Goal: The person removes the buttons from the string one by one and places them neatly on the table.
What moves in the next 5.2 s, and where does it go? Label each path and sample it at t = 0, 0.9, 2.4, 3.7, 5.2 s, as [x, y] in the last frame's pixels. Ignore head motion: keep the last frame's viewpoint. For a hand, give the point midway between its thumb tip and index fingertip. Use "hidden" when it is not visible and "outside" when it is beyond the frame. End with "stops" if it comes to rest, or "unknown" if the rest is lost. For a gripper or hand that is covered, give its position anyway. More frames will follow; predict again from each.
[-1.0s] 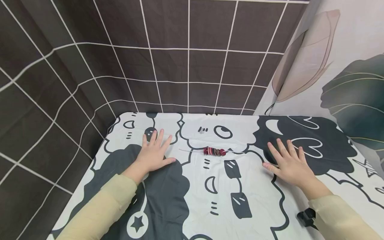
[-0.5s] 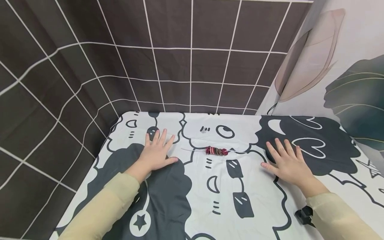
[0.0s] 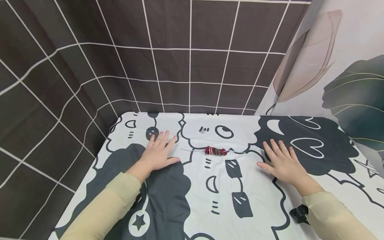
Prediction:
left hand: [180, 148] [186, 145] [194, 146] [205, 147] [209, 149]
right hand: [265, 153] [258, 151] [245, 154] [237, 154] [226, 152]

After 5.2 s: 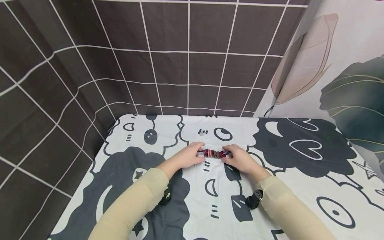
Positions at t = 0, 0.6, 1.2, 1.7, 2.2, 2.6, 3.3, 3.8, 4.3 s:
right hand: [225, 154] [223, 155] [220, 154] [220, 154] [218, 156] [217, 157] [218, 152] stops

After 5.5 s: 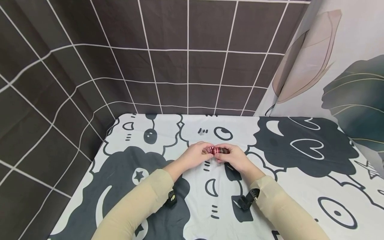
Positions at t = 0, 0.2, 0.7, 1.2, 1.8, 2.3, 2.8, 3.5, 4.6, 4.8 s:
string of colored buttons: [218, 151] [219, 150] [220, 150] [221, 150] [223, 151] [223, 150] [224, 150] [226, 150] [232, 150] [233, 150]
dark red button: hidden hidden [212, 150] [211, 150] [210, 151] [209, 151] [207, 151] [204, 152] [198, 151] [197, 150]
left hand: [216, 151] [216, 151] [218, 151] [217, 153] [215, 153] [215, 152] [215, 152] [212, 155] [206, 153] [205, 152]
right hand: [217, 152] [217, 152] [218, 151] [219, 152] [219, 152] [220, 151] [220, 151] [222, 151] [229, 152] [230, 151]

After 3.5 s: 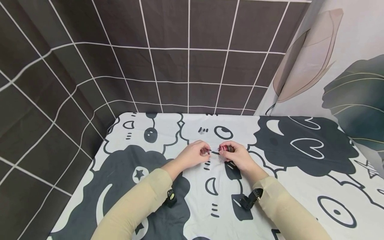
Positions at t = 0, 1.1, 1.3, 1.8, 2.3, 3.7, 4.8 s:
string of colored buttons: [226, 149] [232, 149] [233, 149] [235, 149] [237, 149] stops
dark red button: [205, 151] [199, 150] [198, 149] [195, 148] [192, 146] [180, 141] [172, 141]
left hand: [212, 154] [206, 152] [205, 151] [203, 150] [199, 148] [183, 144] [174, 142]
right hand: [223, 150] [229, 151] [230, 151] [232, 150] [233, 150] stops

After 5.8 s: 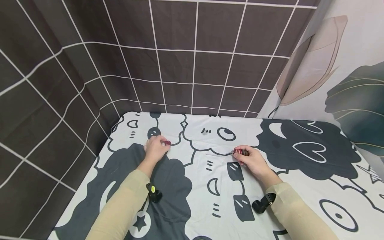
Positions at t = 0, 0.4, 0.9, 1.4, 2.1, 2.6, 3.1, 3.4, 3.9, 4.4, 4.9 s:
left hand: [169, 144] [169, 145] [170, 144] [172, 140] [182, 140] [185, 141] [187, 141] [190, 141] [195, 142] [198, 143] [201, 144]

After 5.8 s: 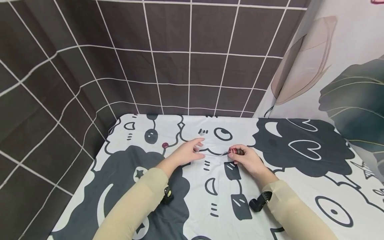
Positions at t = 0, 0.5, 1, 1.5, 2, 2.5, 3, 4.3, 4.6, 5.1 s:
red button: hidden hidden hidden hidden hidden hidden [222, 155] [216, 153] [214, 152] [211, 152]
left hand: [207, 147] [213, 150] [217, 152] [221, 152] [224, 155] [227, 157] [227, 158] [222, 155] [220, 155] [217, 155]

